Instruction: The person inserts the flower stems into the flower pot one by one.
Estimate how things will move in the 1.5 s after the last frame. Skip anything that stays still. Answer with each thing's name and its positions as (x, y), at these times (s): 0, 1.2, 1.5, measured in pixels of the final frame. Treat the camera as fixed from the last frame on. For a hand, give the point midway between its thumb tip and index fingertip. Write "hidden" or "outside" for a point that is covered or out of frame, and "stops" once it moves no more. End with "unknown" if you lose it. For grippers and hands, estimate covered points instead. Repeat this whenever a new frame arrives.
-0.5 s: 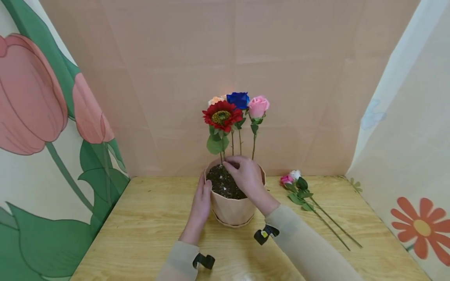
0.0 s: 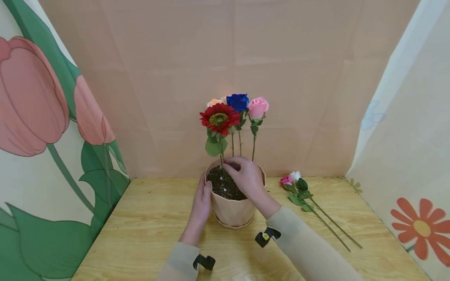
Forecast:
right hand: (231, 163) (246, 159) (262, 160)

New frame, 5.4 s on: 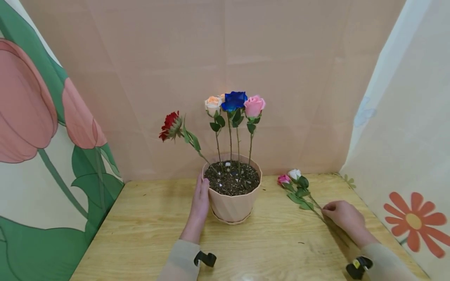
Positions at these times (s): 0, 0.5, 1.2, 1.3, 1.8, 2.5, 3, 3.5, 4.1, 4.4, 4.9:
white rose stem: (312, 199) (312, 193) (316, 179) (315, 177) (303, 165) (290, 154) (278, 140) (257, 129) (237, 135) (231, 139) (226, 143)
right hand: (332, 211) (334, 208) (329, 191) (327, 189) (313, 181) (296, 173) (280, 163) (259, 154) (241, 153) (238, 155) (233, 159)

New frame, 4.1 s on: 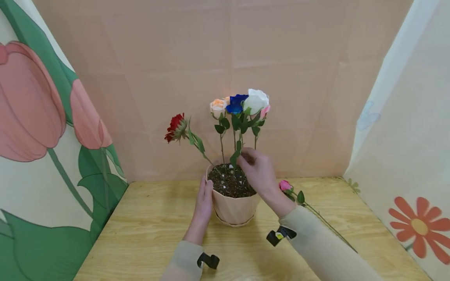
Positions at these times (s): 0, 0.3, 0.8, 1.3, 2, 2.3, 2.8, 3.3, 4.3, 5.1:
white rose stem: (242, 137) (236, 141) (230, 144) stops
right hand: (245, 155) (242, 157) (237, 161) (237, 160) (237, 162) (237, 162) (237, 162) (243, 162) (301, 177) (326, 196)

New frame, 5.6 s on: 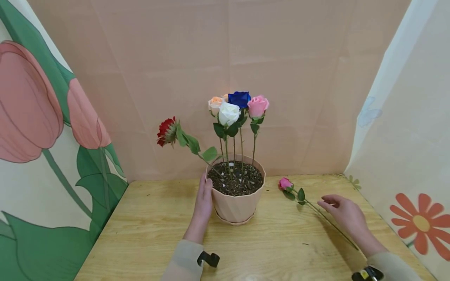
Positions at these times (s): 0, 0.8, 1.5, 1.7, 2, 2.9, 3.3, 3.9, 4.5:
hot pink rose stem: (314, 208) (314, 208) (315, 206) (315, 206) (315, 205) (311, 184) (309, 169) (309, 146) (296, 128)
right hand: (329, 199) (326, 204) (328, 209) (327, 211) (328, 211) (320, 192) (314, 182) (307, 166) (291, 151)

